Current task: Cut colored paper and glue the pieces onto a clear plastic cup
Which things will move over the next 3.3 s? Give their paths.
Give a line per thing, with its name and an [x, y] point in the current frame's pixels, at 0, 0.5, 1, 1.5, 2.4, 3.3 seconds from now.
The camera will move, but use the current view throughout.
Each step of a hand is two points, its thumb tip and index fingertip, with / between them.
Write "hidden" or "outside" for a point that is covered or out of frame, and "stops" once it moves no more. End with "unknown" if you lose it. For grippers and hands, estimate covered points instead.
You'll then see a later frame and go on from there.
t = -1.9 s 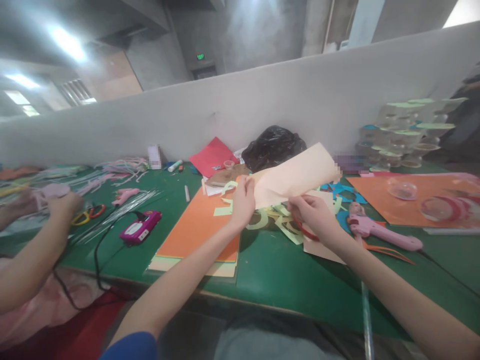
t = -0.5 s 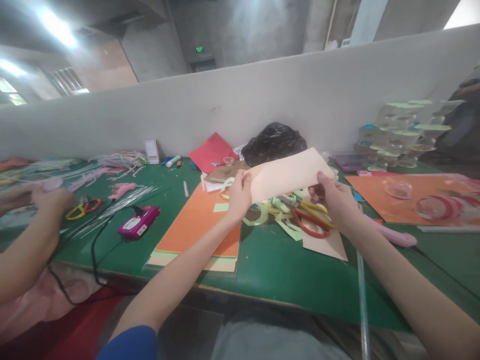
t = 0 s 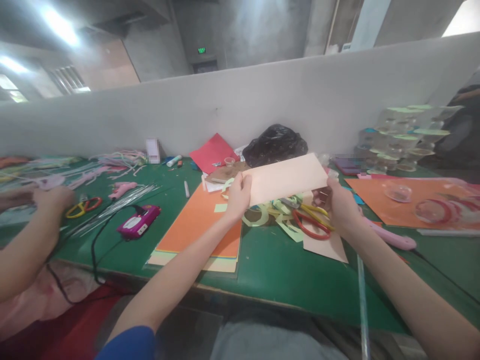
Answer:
pale peach paper sheet: [286, 178] [294, 171] [301, 167] [298, 189] [309, 164] [283, 166]
left hand: [250, 175]/[248, 184] [268, 182]/[260, 190] [274, 187]/[270, 188] [290, 196]/[280, 199] [275, 187]/[269, 185] [270, 188]/[258, 192]
right hand: [322, 176]/[318, 185] [333, 169]/[327, 182] [313, 176]/[309, 189] unknown

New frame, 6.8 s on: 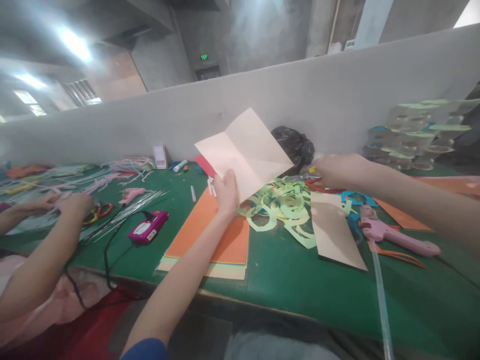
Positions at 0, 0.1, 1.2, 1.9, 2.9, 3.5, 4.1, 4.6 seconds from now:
pale peach paper sheet: [244, 154] [242, 153] [243, 146] [253, 150] [257, 159] [263, 162] [267, 160] [270, 162]
large red and yellow scissors: [313, 175] [309, 172] hidden [309, 210] hidden [310, 211] stops
left hand: [231, 168]/[228, 166] [230, 168]/[226, 166] [231, 164]/[227, 161] [237, 167]/[233, 162] [242, 172]/[239, 168] [246, 172]/[244, 168] [248, 172]/[246, 167] [250, 172]/[248, 167]

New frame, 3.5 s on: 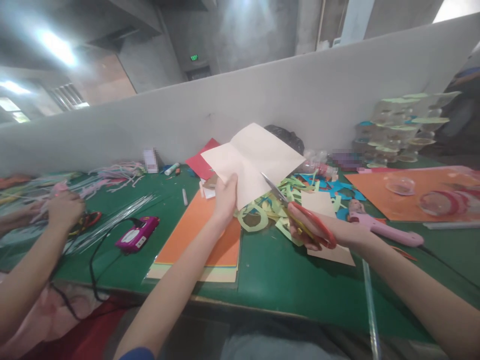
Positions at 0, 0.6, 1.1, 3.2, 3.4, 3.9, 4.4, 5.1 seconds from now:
pale peach paper sheet: [252, 163] [256, 160] [259, 162] [267, 168] [266, 166] [270, 171] [267, 174] [265, 175]
left hand: [236, 174]/[234, 170] [237, 173]/[236, 168] [239, 173]/[238, 169] [246, 176]/[244, 170] [246, 176]/[244, 170] [251, 179]/[248, 172] [254, 179]/[252, 174] [256, 181]/[254, 175]

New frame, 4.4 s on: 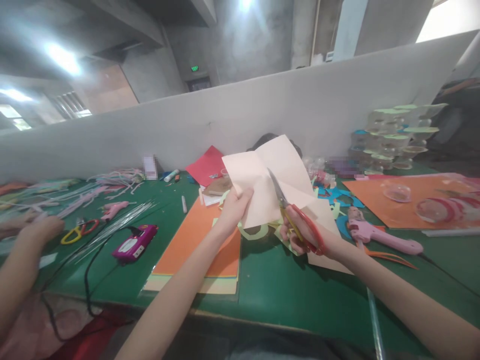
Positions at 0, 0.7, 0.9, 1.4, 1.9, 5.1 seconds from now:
pale peach paper sheet: [267, 182] [264, 183] [266, 184] [265, 186] [264, 185] [259, 213]
left hand: [254, 187]/[252, 182] [256, 189]/[254, 183] [257, 190]/[255, 184] [259, 193]/[259, 188] [261, 195]/[261, 191] [253, 189]/[253, 188]

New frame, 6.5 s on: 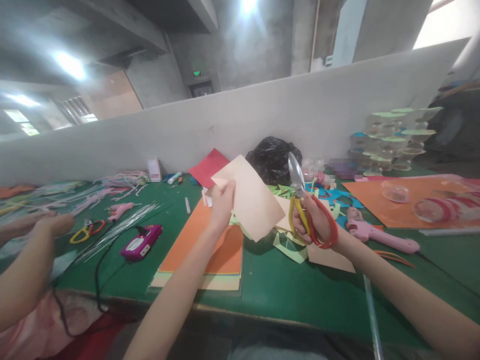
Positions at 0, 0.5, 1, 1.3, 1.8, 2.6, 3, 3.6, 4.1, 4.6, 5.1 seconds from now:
pale peach paper sheet: [250, 197] [252, 199] [258, 203] [258, 205] [280, 228] [286, 228] [287, 228] [290, 235] [286, 246] [295, 262] [273, 226]
large red and yellow scissors: [305, 204] [304, 204] [303, 215] [302, 216] [337, 223] stops
left hand: [236, 179]/[234, 184] [241, 189]/[239, 184] [247, 188]/[245, 186] [248, 188]/[248, 184] [268, 197]/[268, 198] [270, 200]/[269, 201] [248, 185]/[265, 194] [265, 199]/[262, 201] [268, 193]/[264, 199] [283, 209]/[283, 214] [246, 183]/[249, 188]
right hand: [300, 191]/[296, 214] [295, 203]/[305, 214] [304, 215]/[314, 220] [306, 221]/[315, 226] [285, 211]/[281, 213] [297, 207]/[288, 204] [298, 211]/[287, 208] [294, 207]/[286, 205] [286, 216]/[293, 227] [283, 214]/[286, 225] [288, 213]/[299, 225]

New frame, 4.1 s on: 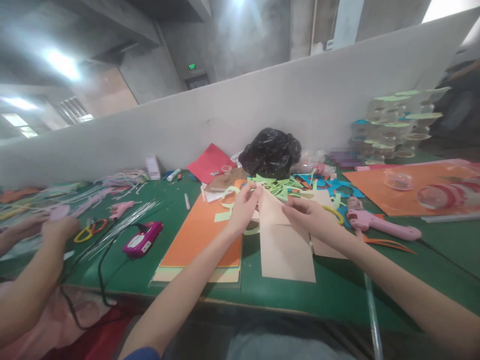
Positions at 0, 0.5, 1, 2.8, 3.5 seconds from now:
pale peach paper sheet: [283, 238] [293, 253] [270, 219] [262, 171] [243, 167]
large red and yellow scissors: [335, 214] [335, 214] [335, 214] [300, 209] [296, 209]
left hand: [264, 186]/[261, 192] [280, 201]/[280, 207] [242, 176]/[245, 182] [258, 189]/[256, 195] [251, 186]/[249, 190]
right hand: [283, 209]/[291, 219] [280, 206]/[284, 217] [285, 205]/[296, 217] [311, 213]/[310, 212] [298, 210]/[304, 207]

